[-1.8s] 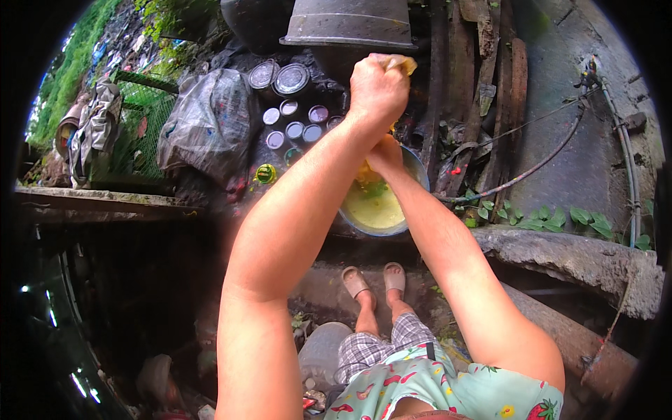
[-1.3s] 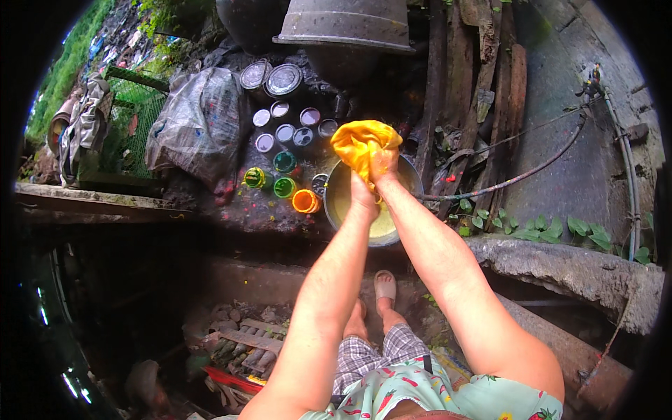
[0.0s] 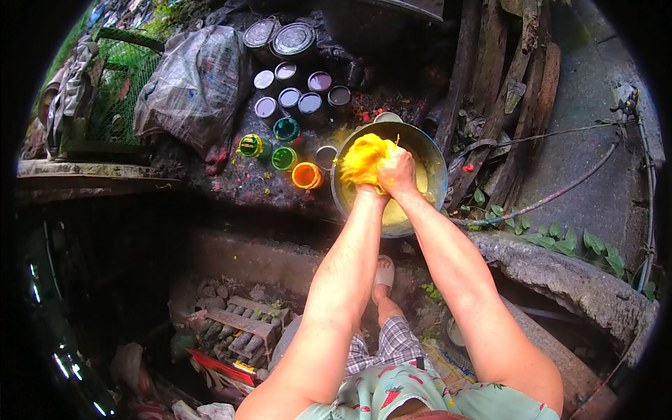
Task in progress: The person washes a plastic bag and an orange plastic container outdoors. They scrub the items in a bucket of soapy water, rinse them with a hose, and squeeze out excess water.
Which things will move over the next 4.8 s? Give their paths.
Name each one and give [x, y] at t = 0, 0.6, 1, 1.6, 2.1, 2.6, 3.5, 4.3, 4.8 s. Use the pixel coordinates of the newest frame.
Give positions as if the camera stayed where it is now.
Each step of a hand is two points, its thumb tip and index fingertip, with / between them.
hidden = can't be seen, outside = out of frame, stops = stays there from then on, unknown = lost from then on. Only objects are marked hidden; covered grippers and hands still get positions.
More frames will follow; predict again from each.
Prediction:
thin translucent plastic bag: [366, 160] [367, 155] [379, 165] [371, 159] [371, 154] [376, 159] [383, 156] [346, 111] [324, 97]
black water hose: [536, 205] [537, 199] [533, 212] [527, 202] [531, 200] [531, 206] [526, 205] [528, 199] [527, 194]
left hand: [359, 146]/[376, 135] [359, 145]/[367, 135] [374, 146]/[382, 145] [354, 139]/[373, 141] [364, 144]/[356, 131] [356, 143]/[376, 132] [368, 160]/[387, 147] [335, 86]/[338, 78] [336, 81]/[324, 77]
right hand: [378, 156]/[379, 150] [361, 172]/[361, 149] [371, 136]/[360, 134] [367, 160]/[363, 153] [381, 138]/[364, 140] [369, 131]/[355, 136] [377, 144]/[377, 141] [387, 178]/[390, 171] [363, 158]/[364, 153]

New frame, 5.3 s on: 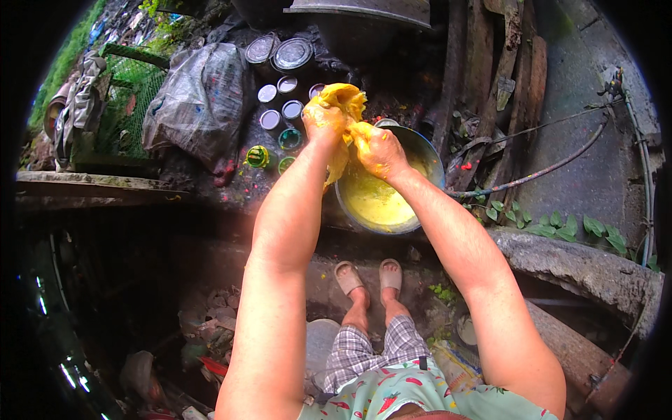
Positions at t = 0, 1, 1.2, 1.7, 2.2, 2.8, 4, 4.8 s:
thin translucent plastic bag: [341, 118] [354, 146] [350, 124] [330, 103] [305, 116] [299, 88] [353, 92] [425, 46]
black water hose: [520, 182] [523, 190] [537, 182] [572, 191] [563, 210] [564, 217] [576, 196] [645, 154]
left hand: [332, 107]/[330, 100] [364, 109]/[362, 109] [368, 54]/[353, 68] [341, 22]/[323, 11] [300, 40]/[289, 47] outside/[291, 15] [343, 25]/[342, 19] [368, 30]/[353, 19]
right hand: [355, 136]/[347, 130] [379, 160]/[374, 140] [381, 133]/[374, 105] [377, 94]/[366, 66] [357, 140]/[347, 123] [369, 139]/[365, 132] [384, 36]/[374, 44] outside

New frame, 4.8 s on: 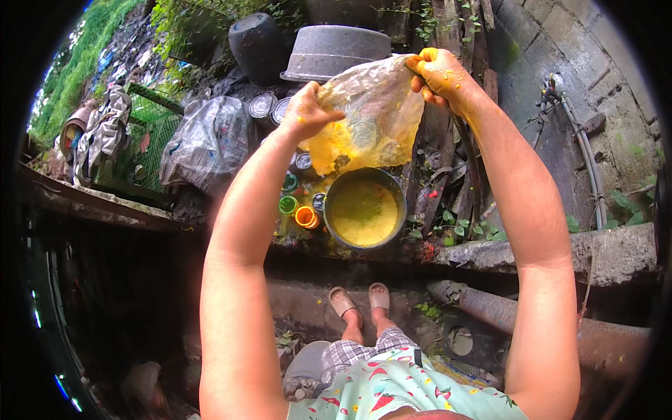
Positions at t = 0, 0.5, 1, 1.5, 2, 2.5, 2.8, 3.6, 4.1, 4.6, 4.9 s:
thin translucent plastic bag: [368, 115] [337, 140] [307, 137] [307, 130] [311, 128] [318, 118] [331, 143] [340, 134] [361, 119] [334, 136] [324, 151]
black water hose: [536, 139] [518, 189] [509, 201] [509, 200] [506, 197] [500, 194] [505, 182] [489, 174] [501, 175] [448, 172] [419, 167]
left hand: [336, 106]/[328, 98] [336, 89]/[340, 86] [303, 75]/[306, 75] [301, 78]/[306, 74] [306, 79]/[314, 77] [323, 88]/[323, 90] [333, 93]/[330, 88] [321, 106]/[322, 109] [327, 108]/[319, 103] [322, 91]/[323, 96] [342, 95]/[341, 96]
right hand: [404, 63]/[406, 73] [368, 138]/[364, 135] [372, 148]/[372, 148] [371, 146]/[370, 145] [365, 140]/[363, 136] [350, 148]/[356, 126] [325, 107]/[331, 97] [370, 99]/[382, 106] [414, 70]/[423, 84] [364, 101]/[373, 80] [335, 106]/[337, 109]

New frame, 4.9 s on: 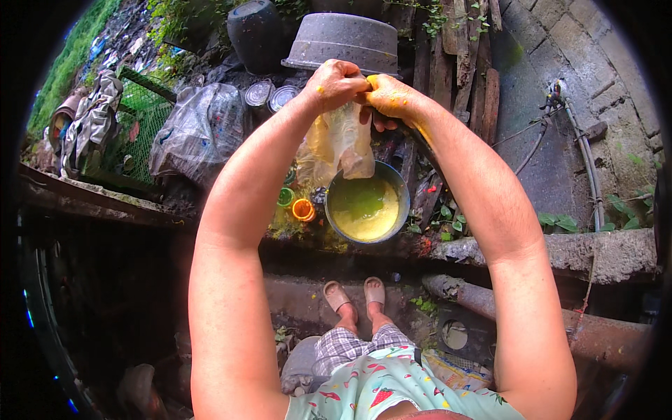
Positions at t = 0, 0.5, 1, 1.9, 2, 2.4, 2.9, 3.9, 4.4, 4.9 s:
thin translucent plastic bag: [336, 142] [355, 120] [332, 118] [339, 96] [338, 99] [361, 134] [385, 114] [357, 143] [336, 147] [356, 150]
black water hose: [436, 163] [473, 162] [539, 148] [509, 160] [510, 161] [440, 190] [486, 186] [500, 181] [477, 180] [481, 181]
left hand: [358, 84]/[355, 85] [316, 90]/[316, 99] [283, 74]/[286, 70] [256, 75]/[260, 70] [268, 73]/[270, 67] [375, 87]/[374, 88] [369, 84]/[357, 79] [357, 128]/[350, 122] [320, 132]/[326, 122] [343, 140]/[357, 133]
right hand: [353, 95]/[352, 98] [377, 85]/[385, 96] [401, 100]/[408, 107] [414, 36]/[429, 48] [411, 35]/[425, 47] [367, 92]/[373, 85] [356, 143]/[365, 122] [338, 146]/[340, 129] [336, 151]/[340, 136] [337, 147]/[341, 139]

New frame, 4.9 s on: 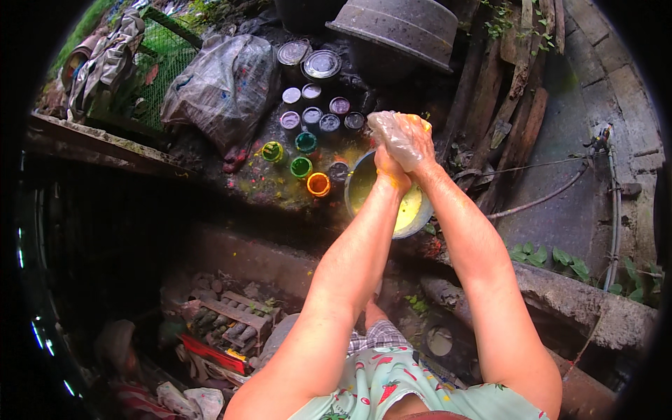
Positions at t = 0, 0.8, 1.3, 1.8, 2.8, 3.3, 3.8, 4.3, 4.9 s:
thin translucent plastic bag: [397, 138] [387, 157] [398, 147] [419, 146] [401, 159] [396, 151] [428, 163] [424, 162] [400, 135]
black water hose: [520, 208] [515, 215] [514, 204] [521, 204] [521, 205] [515, 219] [449, 240] [449, 237] [510, 213]
left hand: [385, 124]/[402, 119] [375, 133]/[392, 126] [396, 136]/[393, 136] [429, 143]/[420, 136] [379, 124]/[399, 124] [398, 141]/[402, 136] [451, 164]/[441, 158] [430, 149]/[421, 142] [396, 113]/[385, 116]
right hand: [377, 129]/[381, 121] [396, 167]/[388, 144] [404, 162]/[398, 142] [412, 129]/[392, 133] [382, 151]/[387, 155] [397, 131]/[407, 123] [399, 186]/[396, 175] [420, 194]/[410, 189] [401, 166]/[394, 171]

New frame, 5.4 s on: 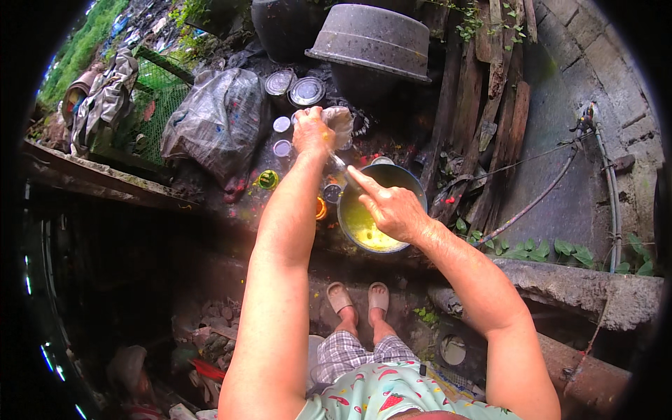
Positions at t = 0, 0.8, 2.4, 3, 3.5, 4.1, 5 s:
thin translucent plastic bag: [335, 126] [284, 137] [273, 101] [351, 122] [353, 100] [350, 92] [308, 110]
black water hose: [504, 227] [505, 242] [498, 179] [556, 198] [584, 197] [606, 194] [508, 192]
left hand: [323, 128]/[319, 111] [302, 135]/[288, 132] outside [321, 82]/[320, 70] [312, 59]/[321, 69] [245, 72]/[249, 76] [284, 33]/[291, 45]
right hand: [366, 203]/[353, 171] [354, 197]/[351, 188] [334, 6]/outside [385, 32]/[404, 44] [411, 17]/[424, 31] [511, 18]/[514, 35] [381, 43]/[374, 30]

